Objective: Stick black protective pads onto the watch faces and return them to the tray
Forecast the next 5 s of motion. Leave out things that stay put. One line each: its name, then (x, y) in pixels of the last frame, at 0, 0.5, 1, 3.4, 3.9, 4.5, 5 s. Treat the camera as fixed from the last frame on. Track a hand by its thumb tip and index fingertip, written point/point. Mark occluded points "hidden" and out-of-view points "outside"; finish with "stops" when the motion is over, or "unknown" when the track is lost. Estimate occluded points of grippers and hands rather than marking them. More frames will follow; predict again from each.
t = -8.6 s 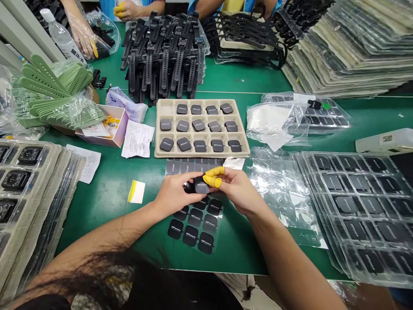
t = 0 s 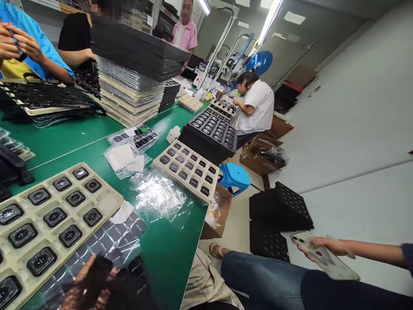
small white wiping cloth: (123, 212) (123, 212) (123, 212) hidden hidden (107, 270) (121, 255)

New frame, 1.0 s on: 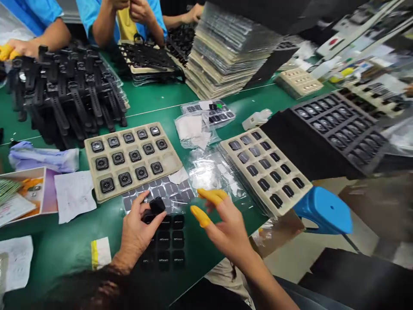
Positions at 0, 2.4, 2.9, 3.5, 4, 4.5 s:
small white wiping cloth: (179, 176) hidden hidden (158, 207) (169, 204) (174, 168)
left hand: (162, 214)/(148, 193) (165, 210)/(153, 196) (162, 214)/(152, 197) (163, 216)/(154, 200) (163, 219)/(155, 200) (163, 218)/(152, 202)

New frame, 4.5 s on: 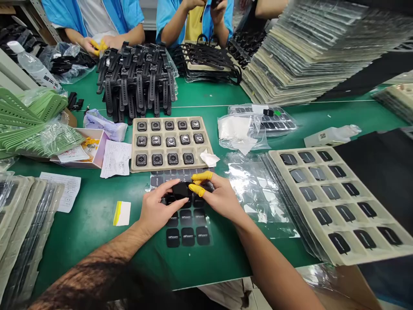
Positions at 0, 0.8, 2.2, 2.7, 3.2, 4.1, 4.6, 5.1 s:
black square smartwatch body: (181, 190) (178, 187) (182, 193) (182, 192) (181, 191) (184, 193) (205, 157) hidden
black protective pad: hidden (195, 186) (182, 192) (182, 193) (181, 191) (184, 193) (205, 157) hidden
left hand: (185, 199)/(178, 180) (184, 197)/(179, 178) (184, 202)/(182, 183) (184, 202)/(182, 183) (185, 200)/(182, 182) (185, 202)/(186, 182) (177, 195)/(185, 185) (180, 196)/(183, 182)
right hand: (193, 188)/(193, 179) (200, 182)/(202, 176) (182, 191)/(186, 186) (182, 190)/(187, 184) (211, 182)/(209, 165) (187, 194)/(188, 182) (202, 153)/(202, 148) (186, 161)/(187, 155)

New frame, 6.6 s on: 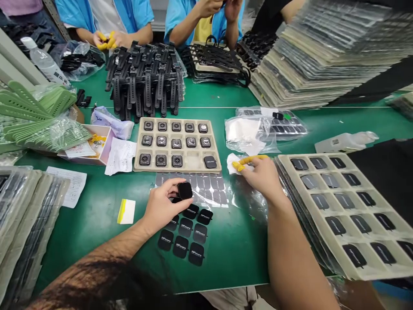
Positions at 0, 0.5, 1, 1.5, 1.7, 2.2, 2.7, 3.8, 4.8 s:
black square smartwatch body: (185, 190) (184, 193) (184, 191) (184, 191) (182, 194) (190, 199) (197, 206) (196, 202) (187, 193)
black protective pad: (205, 216) (205, 216) (205, 216) (205, 216) (205, 216) (205, 216) (205, 216) hidden (200, 193)
small white wiping cloth: (234, 164) (184, 193) (199, 185) (187, 186) (180, 195) (216, 163) stops
left hand: (191, 201)/(186, 182) (188, 203)/(187, 184) (190, 202)/(186, 183) (191, 202)/(186, 183) (191, 202)/(187, 183) (193, 208)/(189, 189) (199, 212)/(199, 198) (195, 210)/(194, 191) (194, 204)/(189, 183)
right hand: (241, 164)/(246, 164) (190, 192)/(181, 193) (193, 186)/(190, 187) (193, 185)/(191, 185) (190, 186)/(188, 184) (203, 189)/(198, 179) (212, 193)/(200, 183) (204, 187)/(196, 178) (201, 191)/(203, 187)

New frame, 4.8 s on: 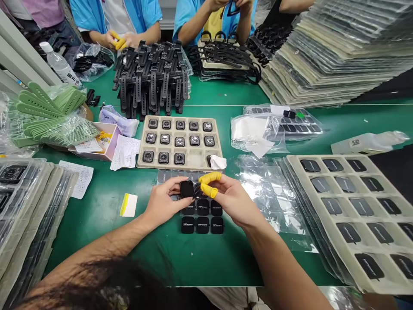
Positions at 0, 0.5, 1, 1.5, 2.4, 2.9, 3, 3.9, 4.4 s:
black square smartwatch body: (187, 189) (189, 191) (188, 192) (188, 190) (196, 189) (196, 178) (196, 176) (196, 158) (196, 158)
black square smartwatch body: (179, 158) (179, 158) (179, 158) (179, 158) (179, 158) (178, 159) (178, 159) (189, 187) (188, 186)
black protective pad: (199, 189) (189, 191) (189, 191) (188, 190) (196, 189) (196, 177) (196, 175) (196, 158) (196, 158)
right hand: (199, 187)/(202, 184) (191, 189)/(195, 185) (190, 189)/(194, 185) unknown

